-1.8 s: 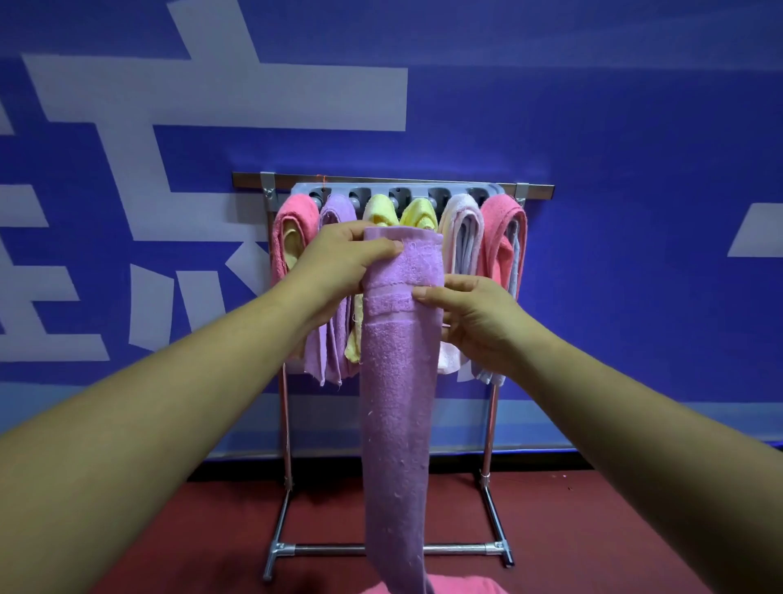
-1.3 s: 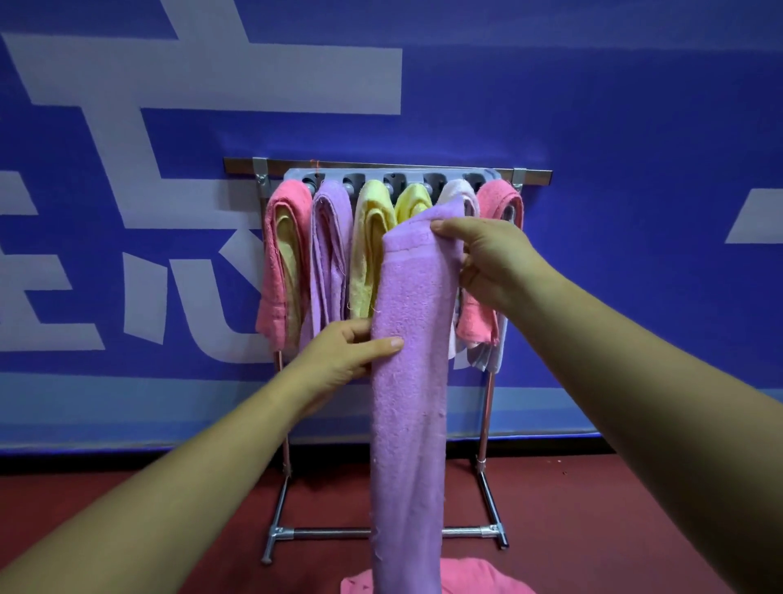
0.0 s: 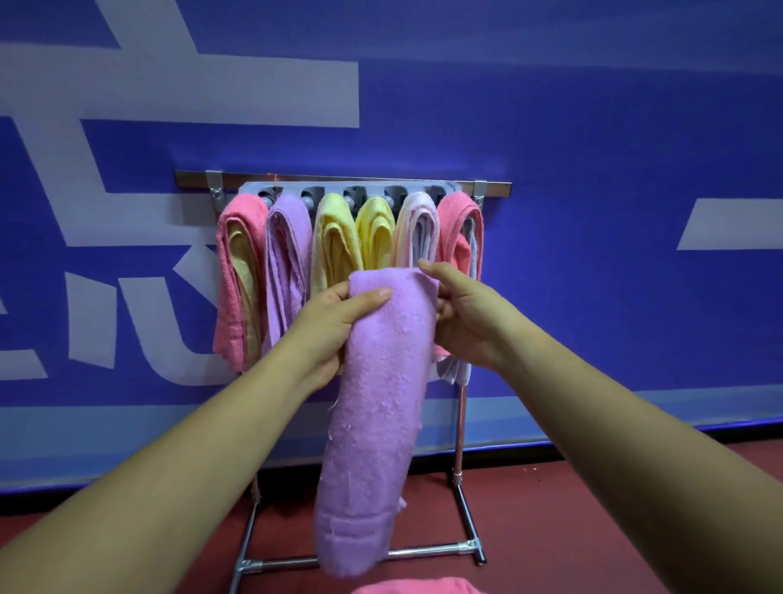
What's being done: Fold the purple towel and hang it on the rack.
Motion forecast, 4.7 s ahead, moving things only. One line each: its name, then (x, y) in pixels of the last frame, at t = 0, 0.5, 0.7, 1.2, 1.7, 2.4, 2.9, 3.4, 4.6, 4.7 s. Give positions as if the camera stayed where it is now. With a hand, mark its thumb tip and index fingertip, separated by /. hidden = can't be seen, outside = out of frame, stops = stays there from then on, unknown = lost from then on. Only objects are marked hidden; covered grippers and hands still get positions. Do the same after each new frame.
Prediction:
purple towel: (373, 410) (407, 378) (429, 392) (379, 402) (394, 384) (456, 323) (444, 265) (444, 279) (441, 280) (441, 285)
left hand: (389, 298)/(393, 291) (399, 312)/(404, 308) (409, 326)/(415, 329) (407, 290)/(417, 281) (406, 289)/(429, 280) (460, 239)/(463, 244) (449, 190)/(457, 184) (445, 199)/(441, 194) (466, 240)/(444, 211) (475, 246)/(448, 217)
right hand: (414, 268)/(401, 286) (425, 277)/(421, 282) (434, 276)/(430, 279) (449, 287)/(458, 305) (415, 276)/(406, 292) (480, 217)/(477, 230) (493, 178)/(482, 186) (466, 204)/(470, 205) (485, 206)/(465, 221) (484, 207)/(464, 223)

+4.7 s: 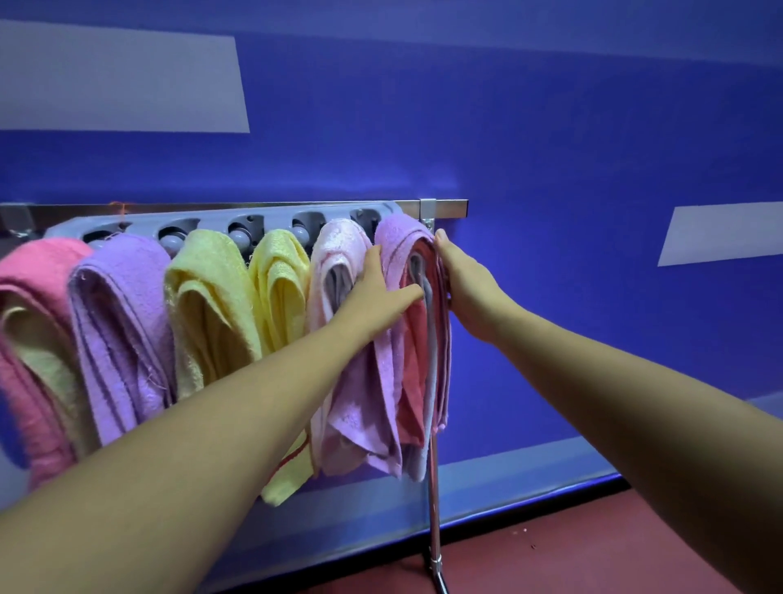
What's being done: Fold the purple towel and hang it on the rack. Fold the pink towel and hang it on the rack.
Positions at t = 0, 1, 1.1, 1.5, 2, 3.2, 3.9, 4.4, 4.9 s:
purple towel: (385, 349) (379, 333) stops
left hand: (427, 294)/(387, 251) outside outside outside outside (257, 577)/(266, 579) (197, 537)/(167, 574) (104, 535)/(56, 542) (55, 533)/(73, 515)
right hand: (435, 235)/(408, 259) outside/(409, 591) outside outside outside (325, 545)/(324, 544) (259, 572)/(271, 577) (414, 522)/(387, 503) (426, 414)/(417, 420)

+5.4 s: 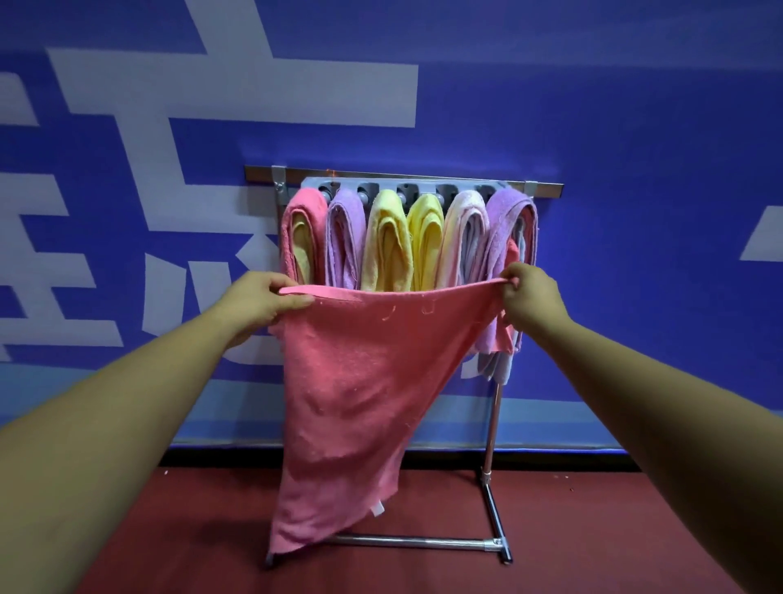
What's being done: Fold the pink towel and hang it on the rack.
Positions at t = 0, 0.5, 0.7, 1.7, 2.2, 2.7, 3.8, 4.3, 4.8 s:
pink towel: (357, 398) (393, 433) (406, 447) (352, 432) (379, 434) (389, 425) (415, 427) (389, 432) (380, 426)
left hand: (310, 301)/(307, 300) (279, 301)/(278, 303) (312, 320)/(322, 320) (380, 294)/(376, 298) (356, 338)/(328, 346) (364, 295)/(350, 298) (405, 300)/(420, 295) (419, 288)/(415, 289) (408, 282)/(401, 291)
right hand: (516, 289)/(496, 288) (494, 285)/(487, 285) (494, 279)/(490, 284) (377, 299)/(381, 305) (436, 295)/(444, 303) (460, 273)/(455, 284) (461, 263)/(459, 265) (425, 285)/(423, 286) (414, 279)/(405, 281)

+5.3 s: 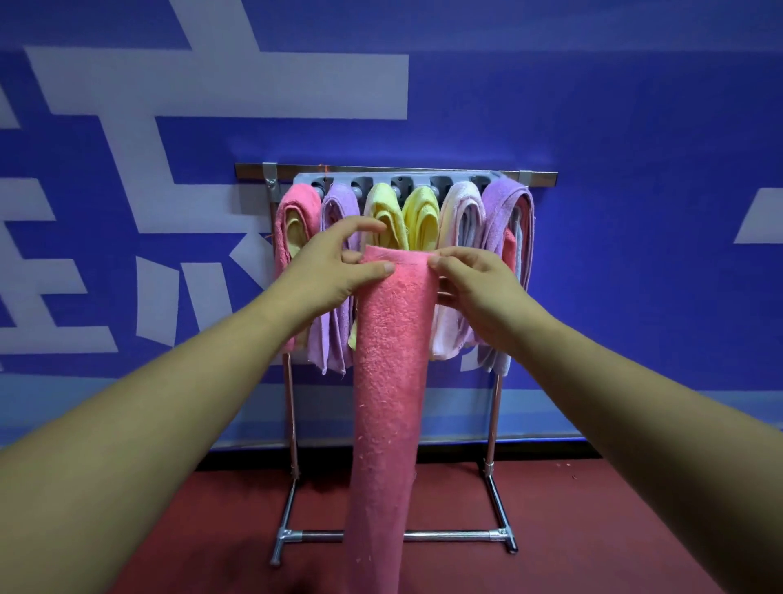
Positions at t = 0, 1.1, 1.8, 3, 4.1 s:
pink towel: (389, 416) (404, 386) (390, 436) (395, 407) (426, 413)
left hand: (395, 270)/(391, 244) (403, 345)/(406, 334) (368, 316)/(383, 312) (384, 335)/(400, 333) (397, 331)/(398, 318)
right hand: (431, 261)/(420, 269) (428, 253)/(421, 258) (404, 323)/(398, 320) (407, 322)/(402, 321) (424, 335)/(430, 332)

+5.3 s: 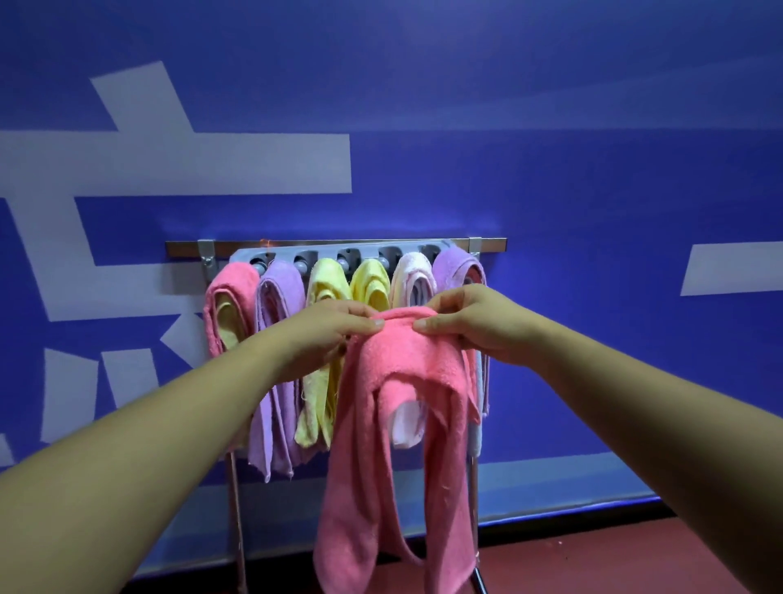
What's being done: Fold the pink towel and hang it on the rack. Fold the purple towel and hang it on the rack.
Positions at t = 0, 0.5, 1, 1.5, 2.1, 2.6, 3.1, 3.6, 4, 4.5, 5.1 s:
pink towel: (398, 392) (378, 338) (378, 360) (378, 362) (376, 363) (374, 359) (377, 359) (378, 357) (373, 397) stops
left hand: (385, 327)/(391, 333) (366, 270)/(363, 263) (355, 274)/(353, 263) (366, 279)/(363, 269) (349, 304)/(362, 300) (372, 328)/(365, 308) (372, 348)/(363, 339) (370, 379)/(364, 371) (363, 508)/(365, 496) outside outside
right hand: (412, 329)/(418, 330) (396, 263)/(402, 263) (395, 258)/(388, 262) (384, 287)/(370, 283) (392, 305)/(381, 289) (381, 314)/(384, 288) (385, 338)/(388, 330) (396, 372)/(394, 366) (393, 496)/(402, 475) outside outside

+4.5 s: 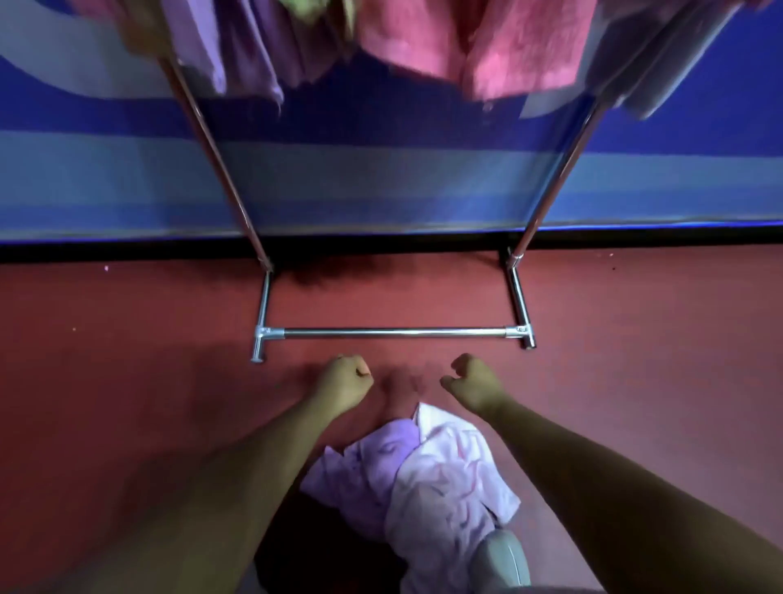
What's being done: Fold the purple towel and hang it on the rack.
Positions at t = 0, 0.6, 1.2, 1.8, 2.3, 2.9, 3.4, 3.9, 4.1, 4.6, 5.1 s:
purple towel: (361, 472) (371, 478) (370, 413) (371, 550) outside outside outside (303, 502) outside (240, 579) outside
left hand: (360, 381)/(365, 385) (373, 453)/(361, 450) (362, 336)/(361, 340) (337, 330)/(349, 337) (312, 307)/(318, 312) (323, 322)/(322, 350) (342, 410)/(318, 396) (215, 275)/(223, 301) (309, 346)/(285, 341) (245, 248)/(261, 289) (359, 346)/(339, 342)
right hand: (442, 381)/(453, 371) (391, 453)/(390, 447) (400, 347)/(398, 348) (428, 373)/(438, 368) (385, 366)/(391, 353) (395, 331)/(440, 339) (390, 329)/(431, 352) (425, 381)/(458, 382) (365, 381)/(377, 377) (418, 378)/(443, 381) (363, 369)/(375, 372)

